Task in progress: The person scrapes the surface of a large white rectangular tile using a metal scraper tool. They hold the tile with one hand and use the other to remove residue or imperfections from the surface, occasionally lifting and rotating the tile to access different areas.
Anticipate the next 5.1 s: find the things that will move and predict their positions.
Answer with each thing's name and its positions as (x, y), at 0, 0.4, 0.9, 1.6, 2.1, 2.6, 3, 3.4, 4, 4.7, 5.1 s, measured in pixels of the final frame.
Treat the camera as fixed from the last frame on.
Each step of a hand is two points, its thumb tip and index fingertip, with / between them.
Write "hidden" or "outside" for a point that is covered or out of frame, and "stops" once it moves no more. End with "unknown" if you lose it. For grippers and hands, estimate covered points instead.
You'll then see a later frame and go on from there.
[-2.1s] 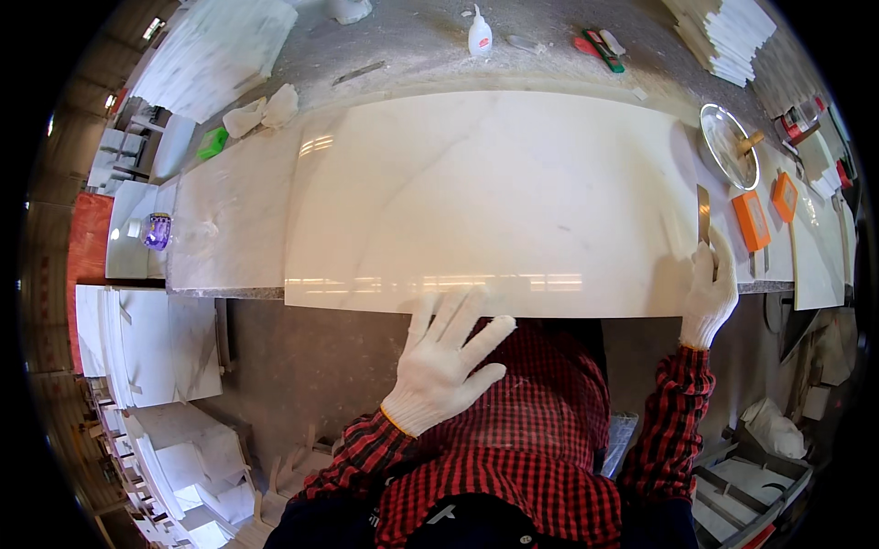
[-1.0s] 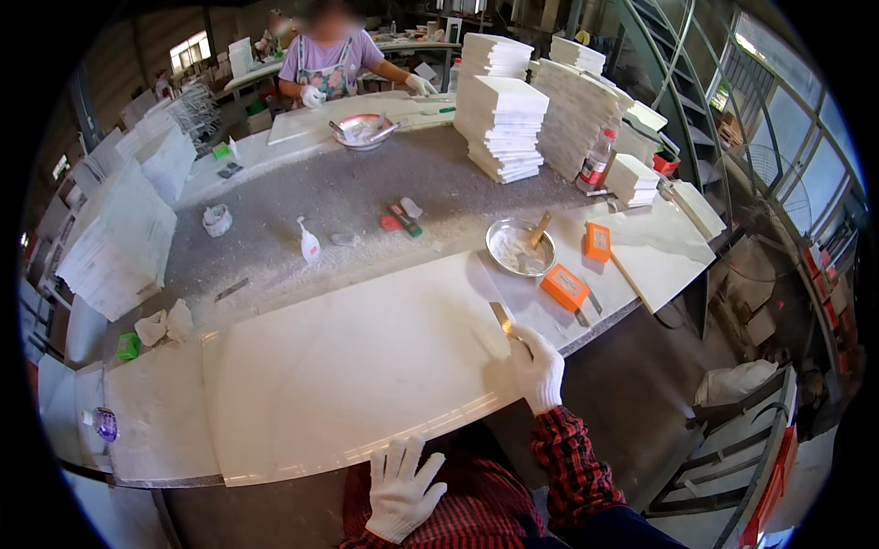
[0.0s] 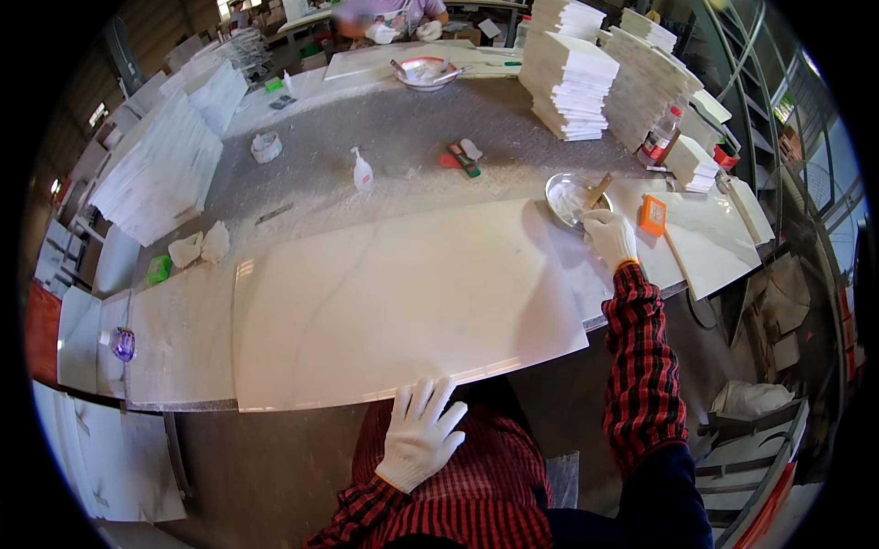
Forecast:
large white marble tile: (409, 302) (409, 302) (403, 302) (409, 349) (413, 336) (413, 325) (408, 321) (408, 331) (409, 327) (417, 332) (426, 348)
thin metal scraper blade: (580, 215) (588, 232) stops
left hand: (460, 435)/(459, 409) (362, 444)/(354, 424) (233, 409)/(228, 397) (257, 443)/(252, 433) (237, 400)/(242, 403) (241, 405)/(245, 402) (240, 405)/(244, 400) (243, 403)/(247, 400) (246, 399)/(254, 399) (240, 405)/(248, 402) (244, 432)/(234, 419)
right hand: (588, 219)/(583, 222) (622, 304)/(623, 293) (584, 334)/(591, 321) (598, 368)/(606, 350) (450, 418)/(444, 426) (417, 416)/(426, 433) (466, 392)/(460, 402) (434, 409)/(435, 429) (469, 424)/(462, 421) (464, 419)/(456, 418) (497, 402)/(480, 419)

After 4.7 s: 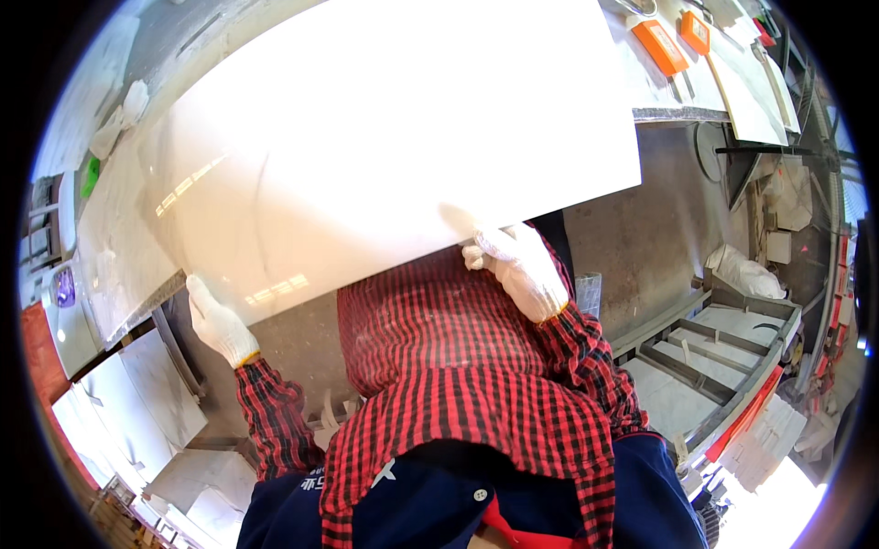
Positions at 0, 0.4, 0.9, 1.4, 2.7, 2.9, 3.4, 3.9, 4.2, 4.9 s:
large white marble tile: (398, 124) (415, 133) (431, 120) (396, 107) (376, 111) (363, 97) (367, 96) (371, 106) (415, 108) (416, 105)
left hand: (191, 282)/(203, 272) (208, 311)/(196, 301) (205, 311)/(190, 295) (196, 296)/(181, 286) (198, 294)/(179, 281) (198, 282)/(184, 272) (183, 280)/(190, 267) (191, 287)/(194, 274) (189, 287)/(198, 273) (212, 298)/(199, 288)
right hand: (477, 227)/(462, 228) (517, 204)/(493, 228) (520, 198)/(477, 224) (505, 186)/(467, 207) (504, 208)/(511, 187) (499, 207)/(496, 196) (623, 237)/(627, 228) (629, 217)/(629, 206) (624, 160)/(617, 152) (625, 169)/(613, 166)

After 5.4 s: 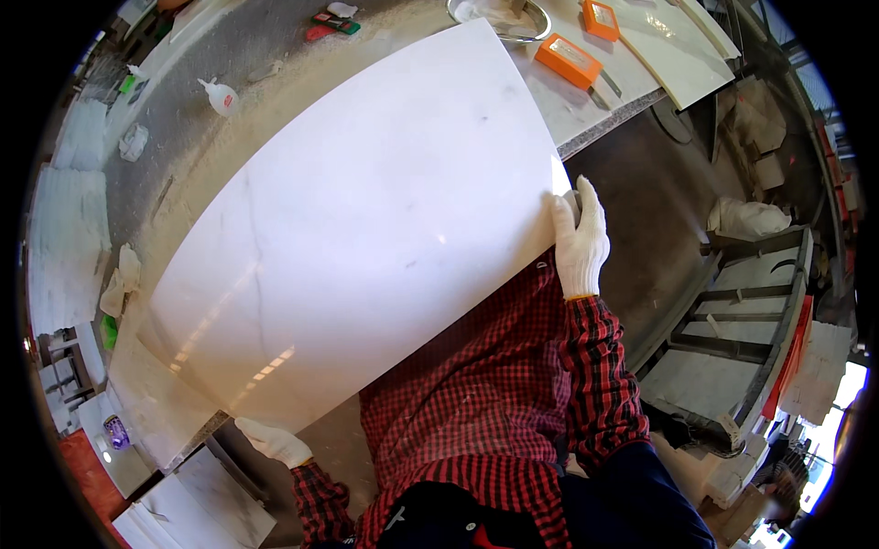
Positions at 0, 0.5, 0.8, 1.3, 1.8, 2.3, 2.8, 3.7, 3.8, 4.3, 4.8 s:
large white marble tile: (374, 220) (376, 222) (373, 225) (383, 229) (377, 241) stops
thin metal scraper blade: (519, 38) (519, 38) (519, 38) (519, 38) (519, 38) (518, 30) (534, 25) (448, 306) (408, 324) (390, 382) (461, 286)
left hand: (245, 421)/(236, 416) (255, 432)/(240, 423) (242, 424)/(240, 417) (243, 428)/(240, 422) (244, 428)/(246, 420) (240, 427)/(245, 415) (240, 429)/(245, 417) (239, 419)/(219, 418) (231, 425)/(203, 416) (372, 366)/(377, 373) (382, 393)/(372, 382)
right hand: (553, 200)/(584, 182) (525, 169)/(579, 152) (606, 182)/(605, 169) (610, 177)/(610, 163) (532, 52)/(537, 27) (519, 40)/(526, 34) (568, 43)/(564, 45) (486, 332)/(482, 305) (455, 352)/(450, 324) (425, 421)/(414, 372) (490, 314)/(482, 283)

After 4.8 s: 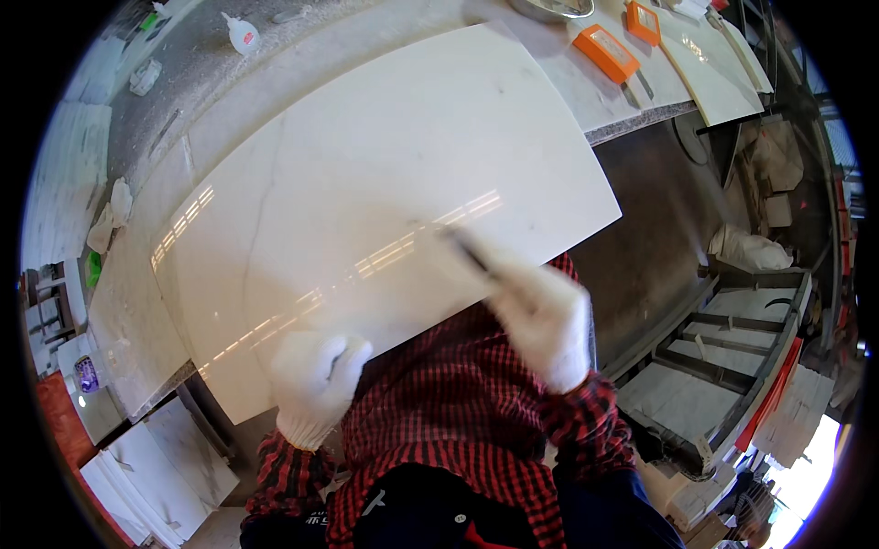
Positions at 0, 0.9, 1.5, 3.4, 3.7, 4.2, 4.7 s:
thin metal scraper blade: (467, 254) (543, 149) (549, 142) (604, 177) (469, 294) (414, 300) (560, 150)
left hand: (363, 359)/(354, 346) (331, 339)/(351, 317) (329, 338)/(353, 316) (329, 335)/(356, 314) (332, 337)/(353, 317) (329, 342)/(357, 313) (330, 334)/(356, 314)
right hand: (491, 291)/(488, 256) (555, 183)/(561, 157) (555, 181)/(559, 155) (592, 212)/(586, 186) (485, 336)/(489, 290) (436, 335)/(434, 295) (572, 186)/(581, 162)

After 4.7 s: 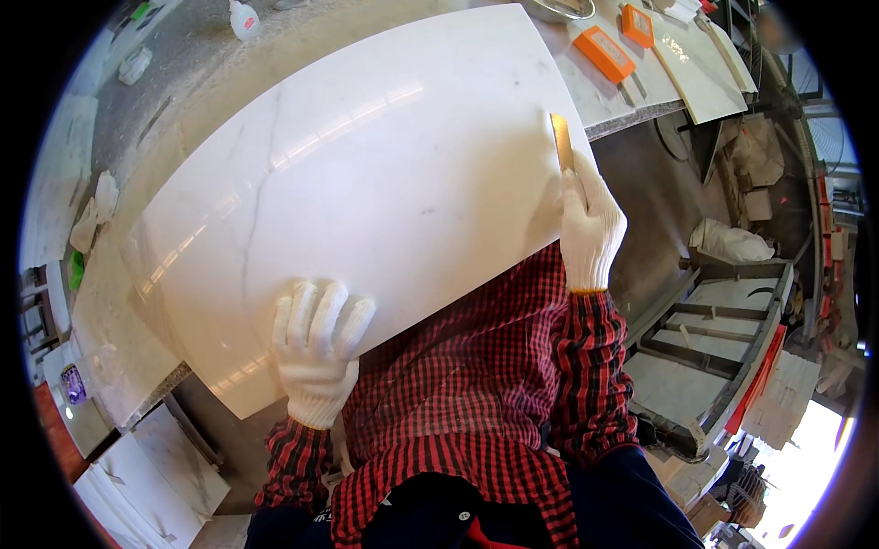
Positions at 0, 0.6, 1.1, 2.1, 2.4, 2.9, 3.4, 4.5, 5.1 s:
thin metal scraper blade: (562, 143) (525, 148) (406, 291) (403, 350) (400, 365) (403, 356) (405, 348) hidden (422, 334)
left hand: (333, 329)/(362, 306) (338, 321)/(360, 306) (333, 331)/(360, 305) (343, 326)/(325, 277) (341, 323)/(330, 280) (333, 309)/(336, 279) (344, 316)/(332, 280) (482, 324)/(506, 254) (375, 346)/(377, 296)
right hand: (571, 178)/(579, 155) (543, 179)/(550, 159) (450, 312)/(438, 286) (436, 369)/(426, 345) (431, 380)/(423, 358) (432, 373)/(423, 349) (437, 364)/(428, 341) (445, 355)/(442, 338) (449, 350)/(441, 327)

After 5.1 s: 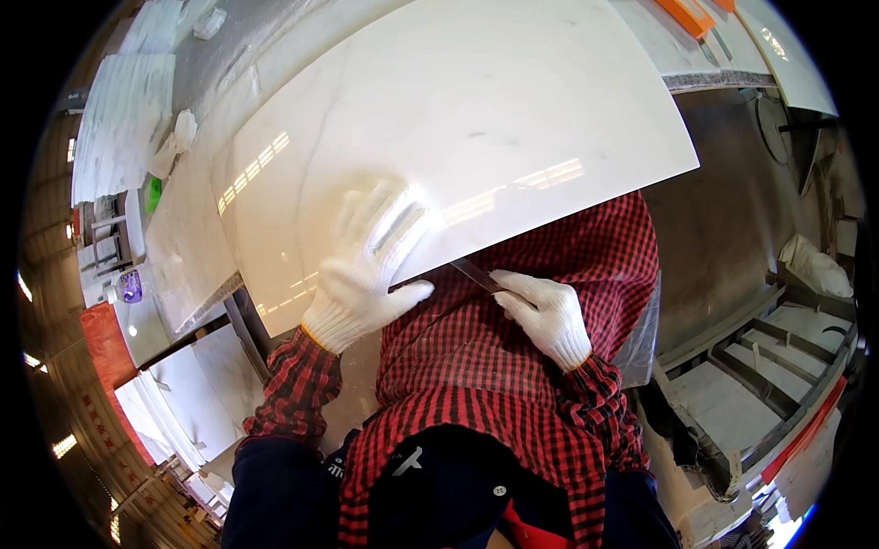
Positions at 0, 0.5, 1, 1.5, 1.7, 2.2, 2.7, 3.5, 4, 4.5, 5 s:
large white marble tile: (439, 137) (439, 137) (439, 137) (439, 137) (439, 137) (439, 137) (439, 137) (454, 125) (448, 119) (440, 105) (450, 99)
thin metal scraper blade: (477, 276) (486, 299) (541, 234) (534, 221) (533, 222) (527, 227) (547, 221) (702, 156) (682, 128) (681, 123) (636, 130)
left hand: (421, 277)/(428, 224) (394, 249)/(426, 208) (393, 253)/(420, 214) (399, 244)/(431, 213) (405, 250)/(431, 218) (408, 241)/(426, 215) (411, 238)/(422, 221) (409, 236)/(426, 224) (413, 227)/(430, 220) (411, 225)/(430, 215) (417, 230)/(427, 219)
right hand: (501, 298)/(498, 273) (520, 316)/(514, 296) (562, 266)/(559, 245) (558, 254)/(558, 234) (556, 256)/(557, 235) (556, 259)/(554, 238) (570, 253)/(569, 232) (694, 173)/(680, 167) (675, 145)/(657, 137) (678, 144)/(659, 135) (646, 162)/(647, 153)

